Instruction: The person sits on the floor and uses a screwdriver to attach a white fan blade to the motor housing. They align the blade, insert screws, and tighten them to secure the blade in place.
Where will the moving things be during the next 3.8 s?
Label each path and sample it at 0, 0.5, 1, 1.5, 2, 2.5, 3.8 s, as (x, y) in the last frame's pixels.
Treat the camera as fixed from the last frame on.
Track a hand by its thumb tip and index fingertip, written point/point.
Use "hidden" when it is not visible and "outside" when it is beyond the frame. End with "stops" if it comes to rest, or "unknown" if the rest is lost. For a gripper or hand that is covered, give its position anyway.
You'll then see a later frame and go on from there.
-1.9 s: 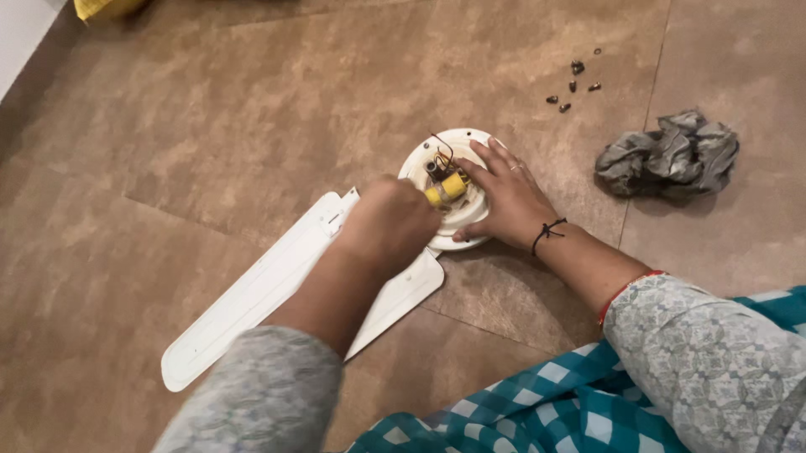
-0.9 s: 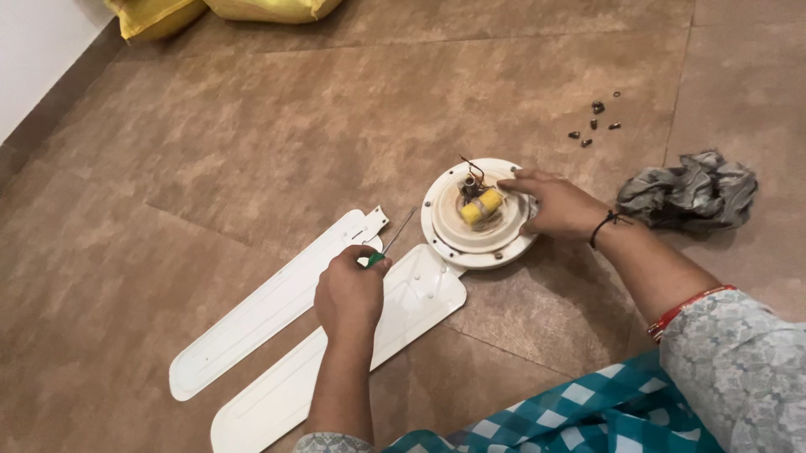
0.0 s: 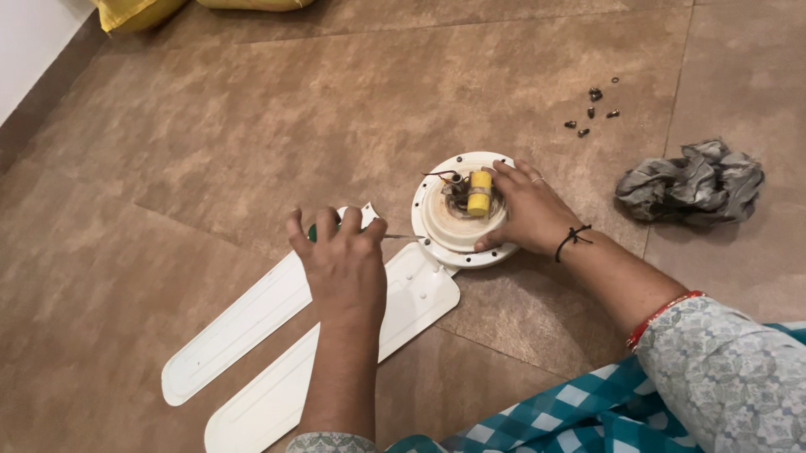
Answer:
green-handled screwdriver: (365, 235) (377, 229) (400, 230) (406, 233) (406, 227) (403, 237) (403, 234)
left hand: (366, 237)/(381, 226) (380, 235)/(389, 234) (395, 227)/(394, 231) (392, 221)/(392, 233) (398, 217)/(403, 221) (388, 231)/(384, 236) (391, 225)/(383, 221)
right hand: (480, 254)/(493, 171) (483, 256)/(488, 170) (485, 253)/(480, 168) stops

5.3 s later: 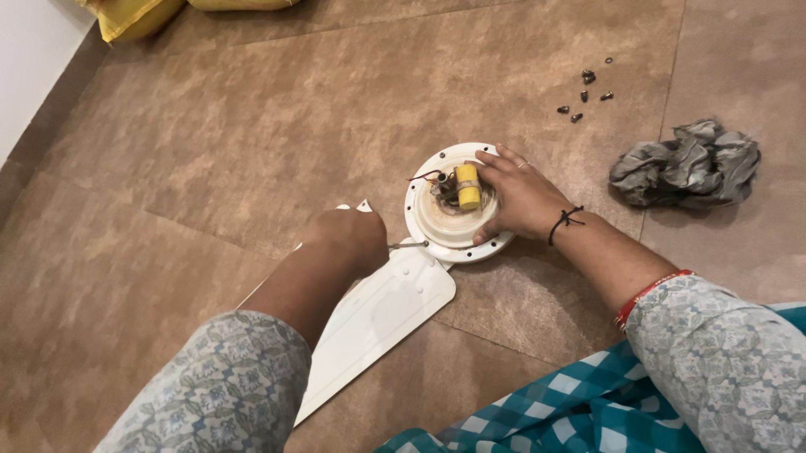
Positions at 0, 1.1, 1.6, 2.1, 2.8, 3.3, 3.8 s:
green-handled screwdriver: (387, 247) (386, 241) (392, 239) (397, 239) (403, 235) (399, 239) (405, 240)
left hand: (374, 247)/(365, 245) (366, 244)/(368, 249) (374, 238)/(370, 243) (382, 232)/(377, 237) (385, 229)/(380, 233) (381, 231)/(379, 238) (389, 234)/(384, 239)

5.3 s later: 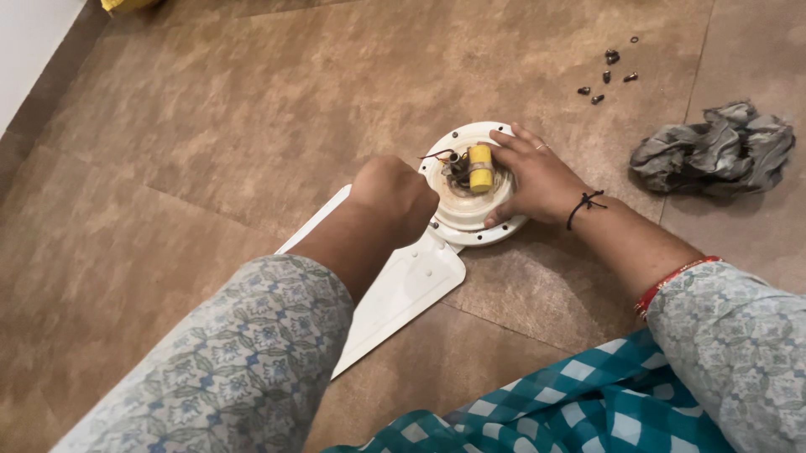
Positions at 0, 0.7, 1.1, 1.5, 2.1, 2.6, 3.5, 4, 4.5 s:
green-handled screwdriver: hidden hidden (378, 242) (394, 235) (387, 232) (389, 225) (378, 215) (383, 211) (391, 205)
left hand: (407, 213)/(399, 220) (405, 225)/(400, 234) (382, 257)/(377, 245) (402, 247)/(396, 237) (398, 243)/(384, 241) (401, 238)/(386, 231) (375, 225)/(369, 227) (376, 218)/(373, 218) (373, 207)/(371, 217)
right hand: (493, 230)/(489, 151) (495, 227)/(489, 152) (502, 214)/(492, 148) (529, 186)/(511, 139) (526, 171)/(525, 138) (496, 209)/(489, 136) (470, 219)/(500, 130) stops

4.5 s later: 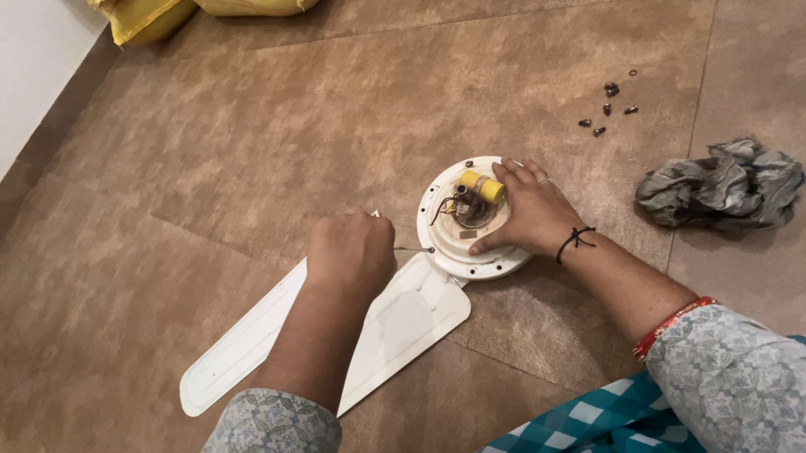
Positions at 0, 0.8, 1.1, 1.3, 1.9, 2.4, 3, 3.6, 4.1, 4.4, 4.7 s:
green-handled screwdriver: (390, 248) (395, 245) (395, 244) (398, 243) (394, 245) (401, 244) (410, 249) (407, 245) (402, 246) (401, 250) (399, 255)
left hand: (372, 250)/(370, 259) (377, 240)/(377, 249) (378, 239)/(376, 246) (379, 236)/(378, 243) (376, 239)/(375, 246) (384, 235)/(381, 242) (393, 244)/(386, 257) (393, 237)/(395, 239) (381, 245)/(373, 250) (410, 255)/(393, 259) (379, 267)/(380, 269)

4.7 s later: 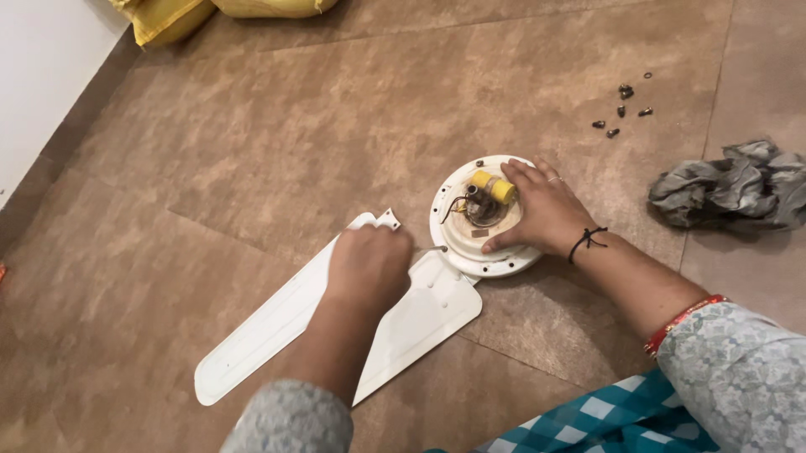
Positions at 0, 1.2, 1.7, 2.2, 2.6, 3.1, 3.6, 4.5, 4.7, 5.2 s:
green-handled screwdriver: (412, 249) (426, 279) (441, 264) (433, 165) (400, 271) (420, 230) (442, 230) (403, 236) (404, 235) hidden
round white fan motor housing: (489, 216) (490, 225) (506, 219) (502, 218) (502, 218) (507, 218) (501, 224) (508, 220) stops
left hand: (392, 260)/(394, 263) (427, 299)/(419, 285) (437, 286)/(429, 281) (410, 154)/(412, 157) (417, 265)/(406, 267) (424, 249)/(414, 239) (448, 244)/(442, 239) (383, 234)/(390, 234) (388, 233)/(392, 235) (425, 220)/(423, 228)
right hand: (490, 256)/(509, 164) (515, 283)/(542, 206) (548, 310)/(542, 236) (558, 281)/(562, 213) (578, 276)/(590, 216) (550, 267)/(575, 205) (547, 242)/(556, 194) (526, 262)/(550, 189) (526, 262)/(554, 193) (523, 260)/(541, 184)

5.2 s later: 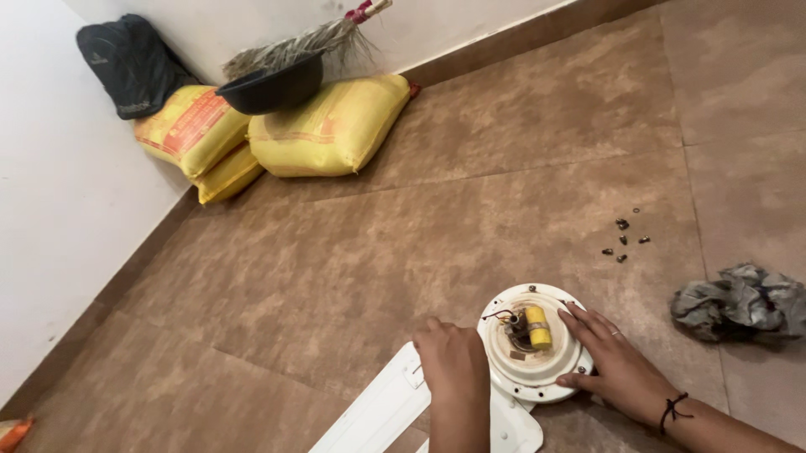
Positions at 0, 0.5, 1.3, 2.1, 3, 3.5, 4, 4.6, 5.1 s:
green-handled screwdriver: hidden hidden hidden (481, 359) (522, 415) (652, 384) (719, 308) (723, 330) (723, 330)
crumpled grey cloth: (739, 306) (739, 306) (739, 306) (739, 306) (739, 306) (747, 274) (765, 242) stops
left hand: (463, 349)/(460, 356) (458, 346)/(456, 348) (467, 362)/(461, 372) (464, 369)/(458, 375) (528, 415)/(504, 376) (641, 398)/(623, 371) (704, 318)/(695, 304) (618, 386)/(631, 370) (442, 418)/(432, 397)
right hand: (558, 383)/(559, 308) (557, 380)/(554, 305) (558, 380)/(553, 306) (562, 380)/(554, 303) (582, 386)/(574, 339) (721, 346)/(722, 291) (677, 280)/(679, 246) (675, 301)/(672, 268) (585, 332)/(600, 300)

